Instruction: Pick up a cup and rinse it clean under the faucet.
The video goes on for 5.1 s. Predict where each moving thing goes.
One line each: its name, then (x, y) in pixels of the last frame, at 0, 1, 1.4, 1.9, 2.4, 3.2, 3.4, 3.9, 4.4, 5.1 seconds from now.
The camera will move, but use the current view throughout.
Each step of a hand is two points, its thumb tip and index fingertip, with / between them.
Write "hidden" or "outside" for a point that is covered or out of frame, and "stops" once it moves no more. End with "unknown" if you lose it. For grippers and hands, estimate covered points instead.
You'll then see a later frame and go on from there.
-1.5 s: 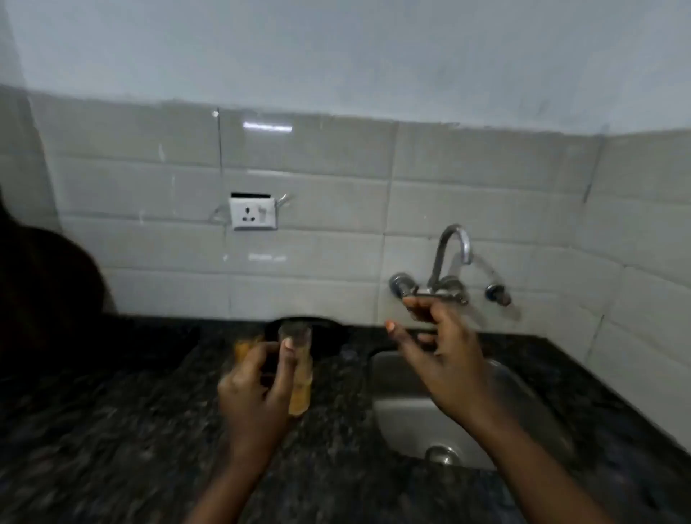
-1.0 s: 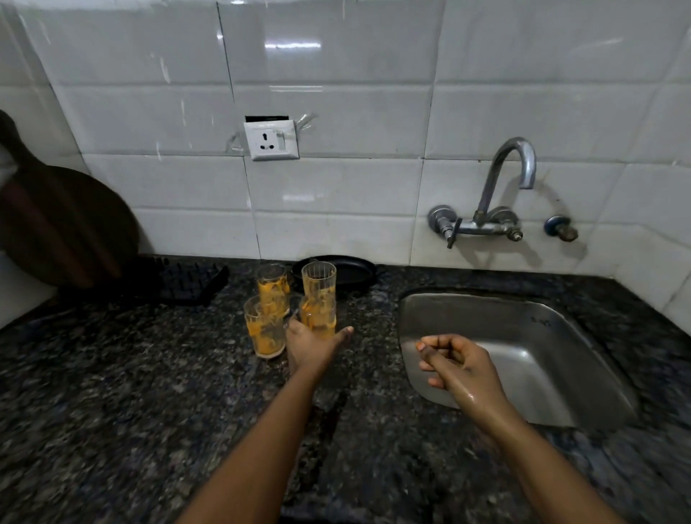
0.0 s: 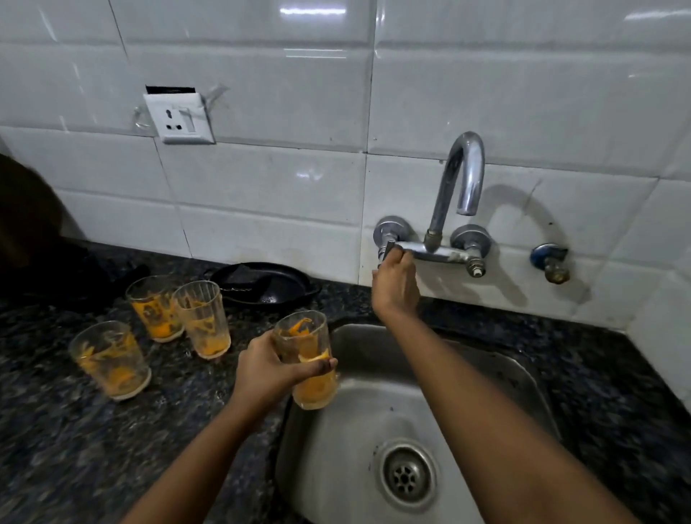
clear drinking glass: (308, 360) (417, 461) (424, 424) (431, 355) (441, 349) (433, 337) (445, 336) (430, 350) (444, 335) (437, 340)
chrome faucet lever handle: (387, 253) (375, 261) stops
left hand: (335, 367)/(309, 346) (447, 481)/(417, 443) (443, 435)/(433, 422) (420, 382)/(437, 355) (453, 368)/(470, 340) (418, 351)/(465, 339) (451, 358)/(474, 345) (426, 297)/(430, 323) (449, 292)/(439, 306) (448, 288)/(440, 308)
right hand: (380, 269)/(394, 250) (438, 510)/(454, 474) (408, 462)/(426, 432) (427, 378)/(444, 348) (447, 350)/(443, 310) (452, 338)/(442, 300) (444, 349)/(450, 308) (414, 377)/(432, 319) (426, 364)/(442, 323) (417, 371)/(441, 334)

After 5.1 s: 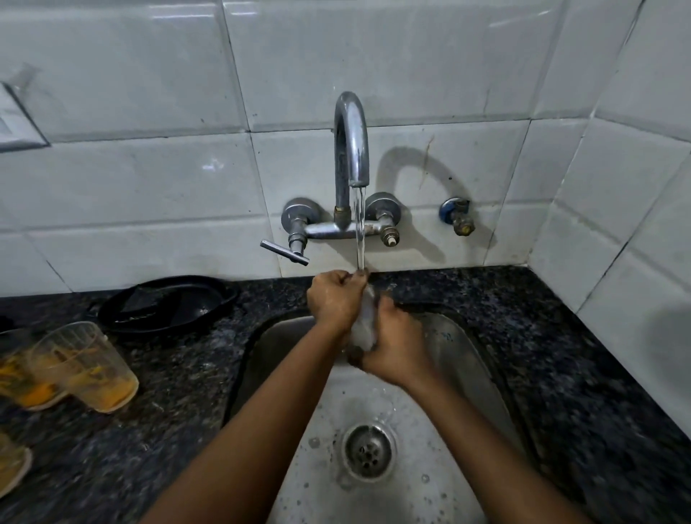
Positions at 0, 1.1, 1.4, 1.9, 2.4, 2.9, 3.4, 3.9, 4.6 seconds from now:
clear drinking glass: (364, 320) (370, 297) (362, 295) (371, 299) (359, 293) (373, 302) (371, 290) (361, 310) (366, 312)
left hand: (365, 264)/(360, 288) (372, 268)/(383, 297) (347, 317)/(363, 300) (359, 331)/(370, 298) (360, 308)/(396, 288) (374, 252)/(385, 279) (358, 237)/(360, 265) (376, 248)/(369, 279) (336, 238)/(349, 274)
right hand: (351, 358)/(368, 312) (359, 330)/(367, 293) (376, 312)/(358, 268) (398, 312)/(375, 270) (374, 302)/(358, 262) (372, 316)/(390, 264) (355, 322)/(368, 255) (350, 338)/(375, 281) (354, 344)/(358, 301)

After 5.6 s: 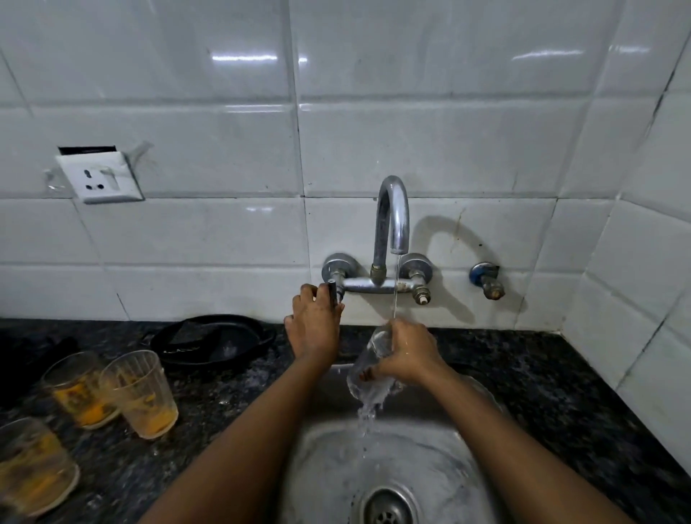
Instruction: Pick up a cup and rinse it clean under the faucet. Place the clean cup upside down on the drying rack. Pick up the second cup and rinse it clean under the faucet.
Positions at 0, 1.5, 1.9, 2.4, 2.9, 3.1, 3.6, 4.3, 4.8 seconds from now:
clear drinking glass: (375, 367) outside outside outside outside outside outside outside hidden
clear drinking glass: (32, 467) (32, 467) (32, 467) (32, 467) (32, 467) (32, 467) (66, 476) (278, 426) (361, 452)
chrome faucet lever handle: (331, 293) hidden hidden hidden hidden hidden (243, 322) (328, 288) (327, 302)
left hand: (338, 299)/(323, 284) outside outside outside outside outside (73, 493)/(52, 452) (303, 440)/(268, 399) (388, 471)/(356, 419)
right hand: (365, 372)/(383, 333) outside outside outside outside outside (135, 464)/(151, 448) (326, 307)/(325, 278) (429, 435)/(408, 399)

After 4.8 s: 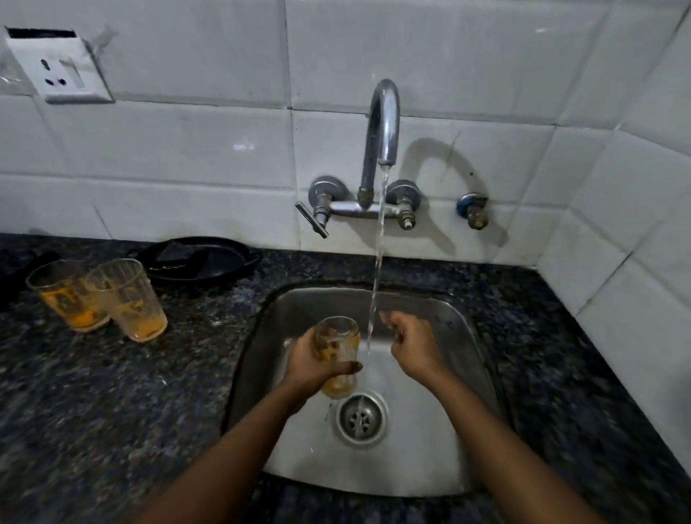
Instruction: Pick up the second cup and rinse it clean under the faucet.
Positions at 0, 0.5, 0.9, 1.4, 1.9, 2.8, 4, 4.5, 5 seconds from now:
clear drinking glass: (338, 357) (378, 327) (383, 300) (387, 311) (383, 313) (378, 278) (379, 266) (378, 274) (387, 269)
left hand: (361, 370)/(335, 329) (387, 319)/(365, 291) (356, 305)/(358, 250) (371, 290)/(387, 307) (371, 265)/(371, 288) (361, 293)/(405, 277) (391, 288)/(407, 274) (373, 208)/(374, 243) (385, 210)/(381, 236)
right hand: (401, 343)/(385, 314) (364, 364)/(387, 345) (393, 311)/(391, 268) (418, 321)/(412, 288) (377, 345)/(378, 318) (389, 287)/(386, 249) (380, 285)/(391, 240) (366, 307)/(385, 231) (368, 299)/(390, 227)

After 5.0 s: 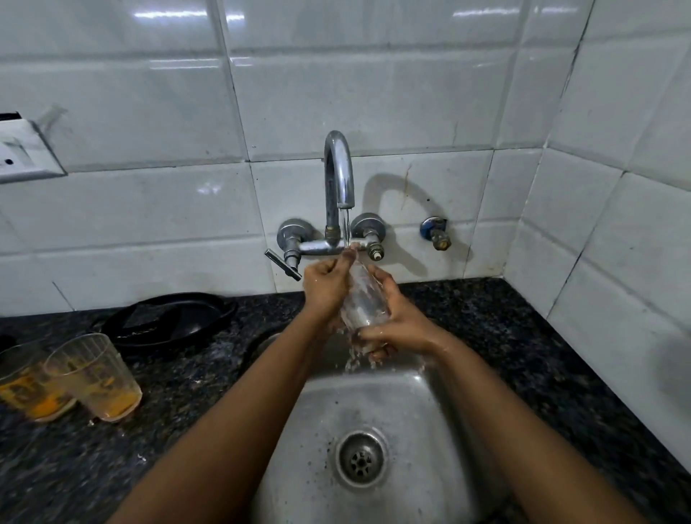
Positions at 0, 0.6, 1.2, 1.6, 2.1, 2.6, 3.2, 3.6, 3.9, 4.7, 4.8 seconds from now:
clear drinking glass: (364, 303) (363, 313) (356, 305) (357, 310) (356, 303) (361, 309) (358, 294) (365, 298) (357, 311) (328, 311) (329, 312)
left hand: (353, 248)/(352, 274) (359, 261)/(349, 288) (360, 254)/(353, 270) (363, 265)/(360, 276) (358, 257)/(356, 272) (359, 246)/(359, 287) (378, 337)/(400, 302) (372, 331)/(395, 299) (328, 296)/(352, 310) (304, 304)/(313, 312) (303, 309)/(310, 316)
right hand: (349, 339)/(359, 264) (346, 349)/(352, 325) (342, 339)/(371, 295) (355, 340)/(373, 298) (342, 335)/(356, 315) (344, 339)/(347, 325) (362, 303)/(355, 262) (368, 312)/(365, 269) (378, 307)/(365, 275) (340, 287)/(341, 293) (341, 288)/(341, 294)

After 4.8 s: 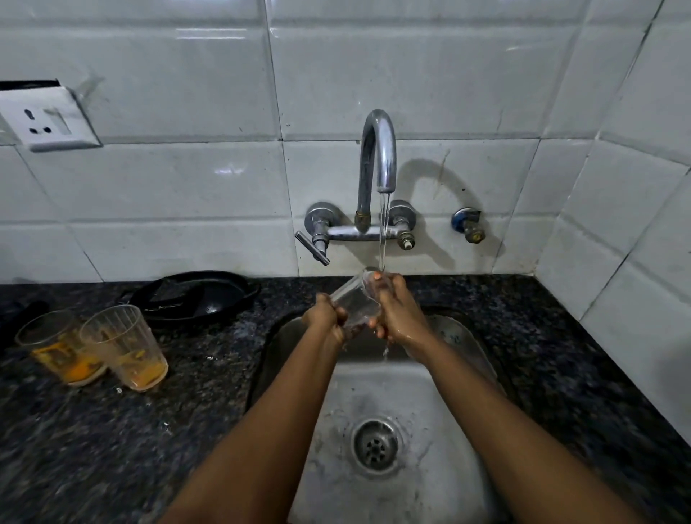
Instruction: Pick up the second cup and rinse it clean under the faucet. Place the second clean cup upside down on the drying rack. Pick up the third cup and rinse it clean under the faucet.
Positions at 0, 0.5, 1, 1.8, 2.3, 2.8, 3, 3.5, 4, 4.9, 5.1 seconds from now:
clear drinking glass: (357, 299) (383, 314) (388, 314) (362, 306) (228, 317) outside outside outside outside outside hidden
tall ribbed clear glass: (125, 348) (125, 348) (125, 348) (125, 348) (125, 348) (125, 348) (125, 348) (125, 348) (125, 348) (158, 347) (243, 375)
chrome faucet lever handle: (312, 248) (312, 248) (312, 248) (319, 235) (322, 245) stops
left hand: (329, 295)/(337, 302) (378, 260)/(372, 286) (354, 250)/(368, 273) (320, 245)/(315, 232) (107, 353)/(103, 366) outside outside outside outside (180, 362)/(142, 360) (271, 395)/(248, 370)
right hand: (372, 276)/(370, 282) (363, 324)/(367, 322) (377, 340)/(382, 296) (364, 320)/(363, 278) (196, 346)/(198, 275) outside outside outside outside (287, 363)/(289, 362) (303, 416)/(316, 379)

